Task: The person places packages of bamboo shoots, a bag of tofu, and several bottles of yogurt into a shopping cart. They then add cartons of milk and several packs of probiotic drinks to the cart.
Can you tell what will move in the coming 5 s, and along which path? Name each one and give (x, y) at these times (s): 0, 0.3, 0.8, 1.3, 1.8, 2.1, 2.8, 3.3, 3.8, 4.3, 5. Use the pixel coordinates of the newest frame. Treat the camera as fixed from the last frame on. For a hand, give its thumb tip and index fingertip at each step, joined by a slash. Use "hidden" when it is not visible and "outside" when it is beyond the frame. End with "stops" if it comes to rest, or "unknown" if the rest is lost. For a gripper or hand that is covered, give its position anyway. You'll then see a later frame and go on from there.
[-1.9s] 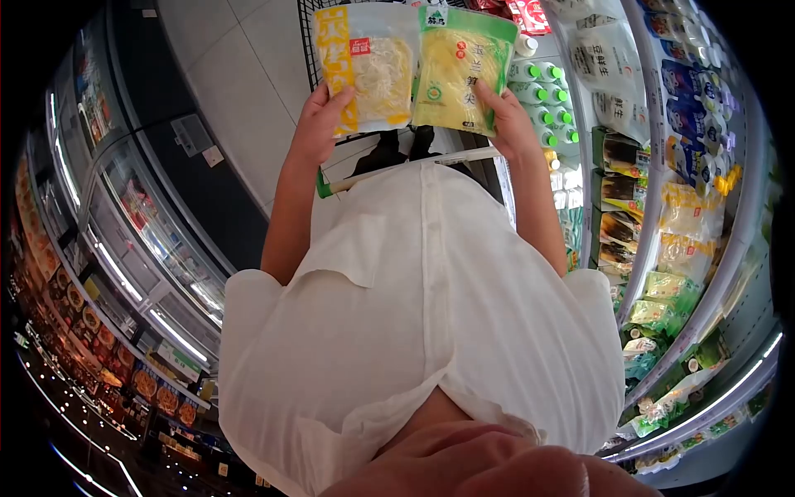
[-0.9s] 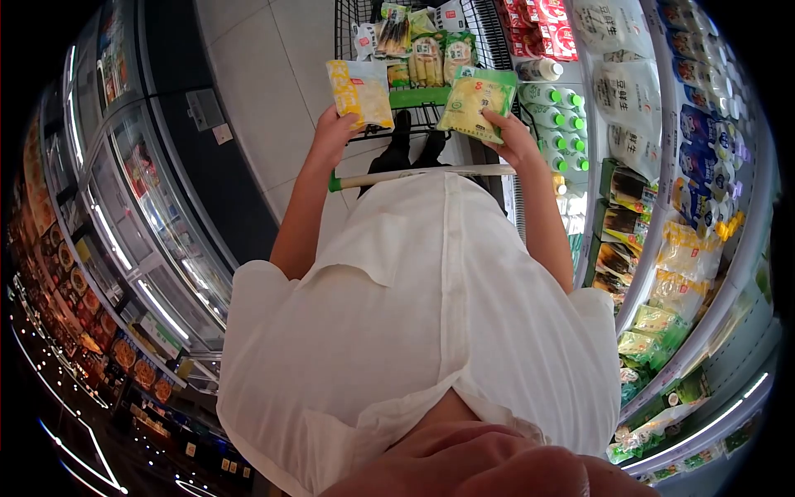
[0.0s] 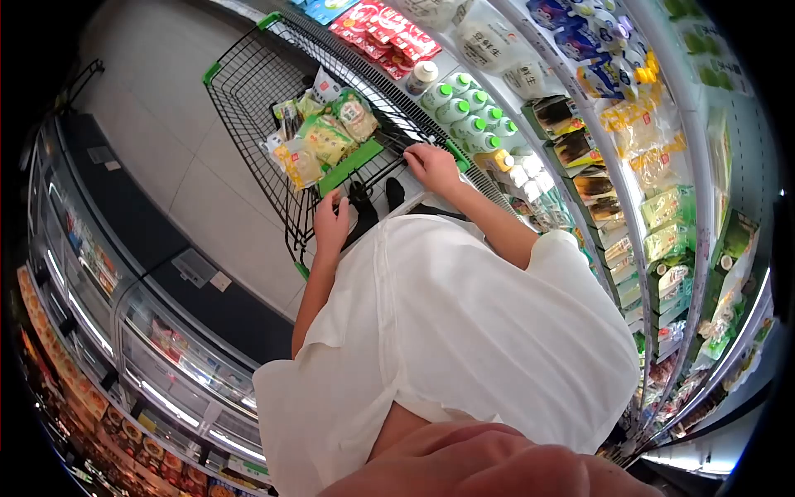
black wire shopping cart with green trim: (317, 130) (332, 124) (305, 111) (263, 89) (250, 81) (248, 76) (248, 76) (248, 76) (248, 76) (248, 76) (240, 65)
white tofu bag with black lettering: (487, 43) (487, 43) (487, 43) (487, 43) (487, 43) (488, 47) (483, 53) (431, 38) (230, 49) (223, 27) (232, 24)
left hand: (345, 199)/(339, 191) (364, 200)/(361, 189) (331, 170)/(329, 164) (295, 142)/(295, 141) (307, 119)/(306, 100) (382, 58)/(386, 43) (466, 37)/(464, 32) (385, 6)/outside (197, 51)/(198, 50) (208, 45)/(207, 43) (265, 104)/(273, 107)
right hand: (407, 158)/(409, 153) (417, 170)/(425, 172) (386, 142)/(393, 144) (348, 110)/(359, 113) (471, 61)/(484, 67) (513, 57)/(524, 62) (502, 83)/(502, 70) (476, 21)/(473, 12) (254, 19)/(254, 18) (239, 4)/(241, 4) (319, 95)/(322, 87)

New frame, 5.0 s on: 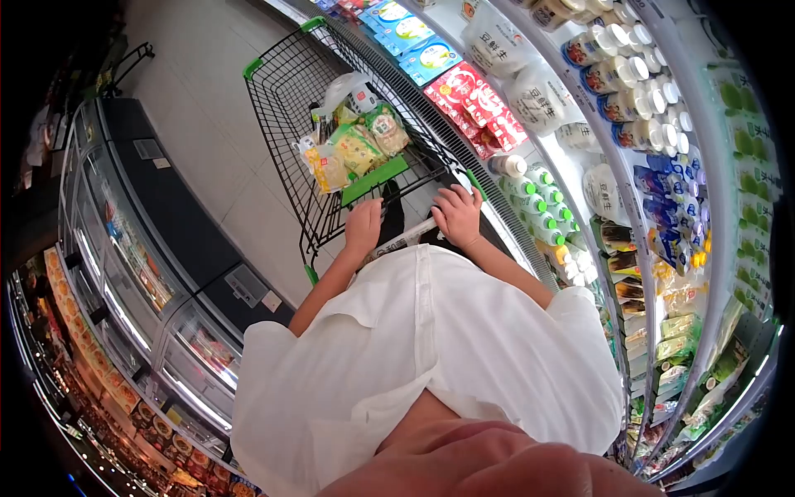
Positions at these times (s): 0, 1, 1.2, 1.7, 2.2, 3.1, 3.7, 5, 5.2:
black wire shopping cart with green trim: (342, 137) (310, 109) (316, 105) (309, 103) (309, 103) (309, 103) (309, 103) (309, 103) (293, 111)
blue yogurt pouch with purple cap: (656, 178) (656, 178) (656, 178) (656, 178) (667, 186) (674, 188) (442, 207) (259, 145) (269, 134)
blue yogurt pouch with yellow cap: (671, 250) (671, 250) (671, 250) (671, 250) (675, 256) (676, 261) (507, 217) (286, 144) (286, 144)
left hand: (378, 205)/(382, 203) (371, 179)/(374, 167) (398, 180)/(406, 169) (527, 201)/(540, 194) (678, 232)/(700, 210) (678, 221)/(688, 211) (446, 214)/(443, 188) (276, 151)/(269, 141) (317, 172)/(314, 162)
right hand: (434, 210)/(437, 199) (400, 178)/(408, 164) (413, 184)/(416, 163) (634, 277)/(636, 273) (680, 275)/(693, 282) (671, 275)/(677, 271) (524, 217)/(519, 211) (299, 126)/(301, 116) (363, 146)/(368, 134)

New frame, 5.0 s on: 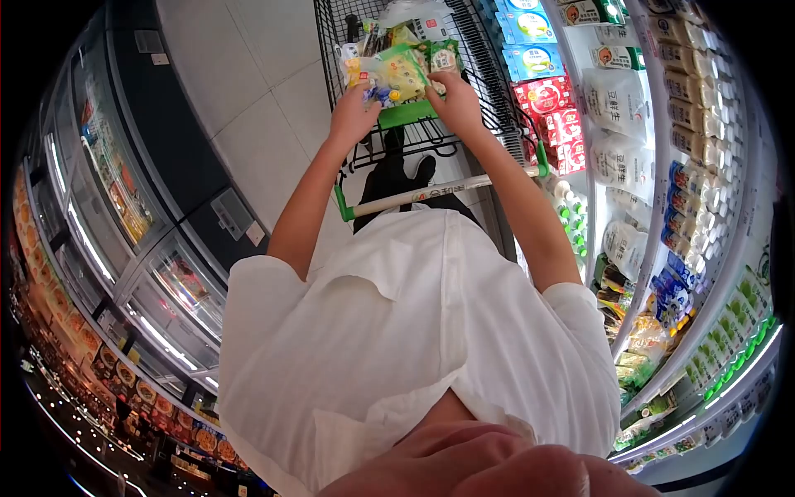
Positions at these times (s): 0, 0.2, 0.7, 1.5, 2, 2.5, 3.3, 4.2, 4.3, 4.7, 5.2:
black wire shopping cart with green trim: (407, 68) (416, 66) (425, 65) (408, 34) outside outside outside outside stops
blue yogurt pouch with purple cap: (370, 92) (319, 10) stops
beige yogurt bottle with white cap: (696, 142) (696, 142) (696, 142) (696, 142) (696, 142) (696, 142) (696, 142) (696, 142) (696, 142) (695, 147) (699, 163)
left hand: (375, 101)/(366, 85) (426, 150)/(419, 134) (443, 169)/(434, 140) (421, 117)/(410, 98) (407, 75)/(397, 61) (394, 48)/(382, 35) (392, 41)/(380, 29) (626, 123)/(641, 101) (672, 160)/(694, 141) (709, 174)/(722, 161) (706, 186)/(716, 177)
right hand: (426, 91)/(430, 80) (493, 151)/(502, 141) (486, 186)/(510, 158) (469, 143)/(492, 115) (454, 94)/(476, 72) (443, 65)/(467, 48) (439, 58)/(464, 42) (652, 171)/(655, 168) (692, 197)/(698, 199) (709, 182)/(720, 193) (706, 184)/(710, 195)

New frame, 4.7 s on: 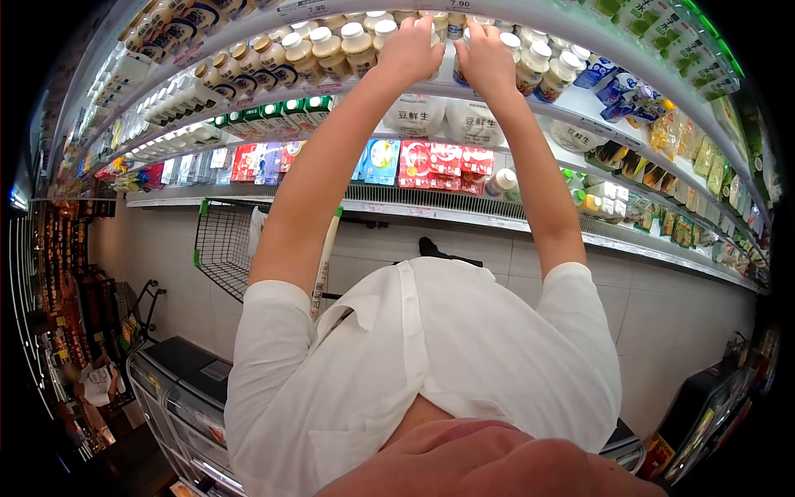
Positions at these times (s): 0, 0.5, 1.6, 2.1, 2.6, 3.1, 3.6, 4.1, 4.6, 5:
beige yogurt bottle with white cap: (424, 52) (423, 67) (243, 288) (241, 268) (248, 272) (235, 275) stops
yogurt bottle with blue label and white cap: (468, 60) (461, 62) (275, 244) (239, 246) (239, 247) (233, 266) stops
left hand: (442, 44)/(426, 19) (437, 68)/(425, 51) (241, 283)/(235, 285) (241, 267)/(234, 266) (254, 264)/(247, 271) (250, 266)/(245, 270) (265, 284)/(260, 282) (277, 297)/(281, 298) (273, 295)/(281, 297) (262, 291)/(269, 294)
right hand: (453, 43)/(467, 22) (446, 59)/(464, 48) (260, 255)/(258, 244) (233, 253)/(230, 245) (237, 252)/(234, 245) (233, 268)/(229, 263) (241, 256)/(238, 252) (303, 254)/(303, 250) (299, 259)/(303, 243) (293, 260)/(289, 240)

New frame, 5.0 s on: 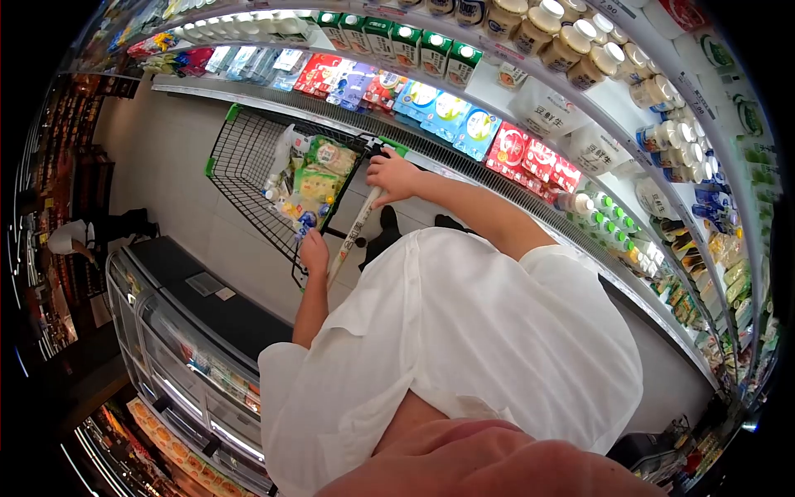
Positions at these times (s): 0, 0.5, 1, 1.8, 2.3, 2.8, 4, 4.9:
black wire shopping cart with green trim: (286, 178) (260, 177) (245, 168) (241, 158) stops
green and white milk beverage carton: (461, 65) (461, 65) (461, 65) (461, 65) (462, 63) (458, 61) (249, 72) (225, 96)
left hand: (312, 228)/(316, 231) (284, 215)/(289, 219) (264, 205)/(269, 212) (334, 136)/(334, 118) (445, 80)/(453, 52) (450, 89)/(457, 60) (250, 59)/(263, 52) (233, 81)/(249, 77)
right hand: (374, 209)/(373, 183) (335, 189)/(331, 164) (309, 174)/(307, 149) (457, 99)/(487, 89) (462, 68)/(472, 64) (453, 74)/(469, 60) (274, 57)/(276, 56) (247, 83)/(265, 81)

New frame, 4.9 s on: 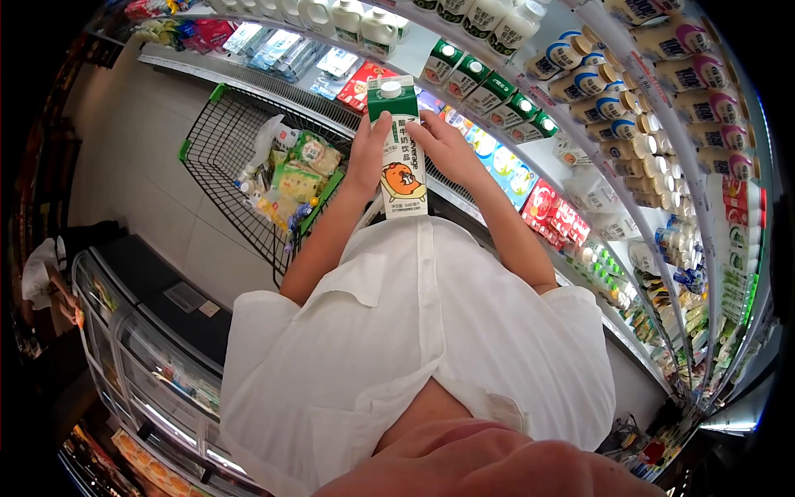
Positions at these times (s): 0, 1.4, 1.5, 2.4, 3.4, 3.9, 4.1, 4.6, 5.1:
black wire shopping cart with green trim: (263, 174) (263, 174) (263, 174) (263, 174) (260, 158) (234, 151) (211, 149) (178, 140) (171, 130)
green and white milk beverage carton: (399, 147) (289, 176) (272, 182) (232, 169) (268, 143) stops
white milk bottle with green and black label: (517, 29) (364, 136) (341, 150) (287, 149) (281, 125) stops
left hand: (384, 113)/(395, 112) (310, 154)/(307, 152) (301, 166)/(294, 166) (282, 183)/(267, 172) (309, 213)/(300, 207) (271, 189)/(268, 189) (249, 181)/(250, 182) (211, 159)/(212, 161) (195, 144)/(197, 147)
right hand: (407, 128)/(409, 124) (380, 120)/(394, 111) (352, 146)/(365, 132) (314, 155)/(319, 145) (350, 198)/(350, 173) (312, 176)/(319, 151) (288, 168)/(296, 144) (240, 142)/(249, 116) (222, 127)/(234, 106)

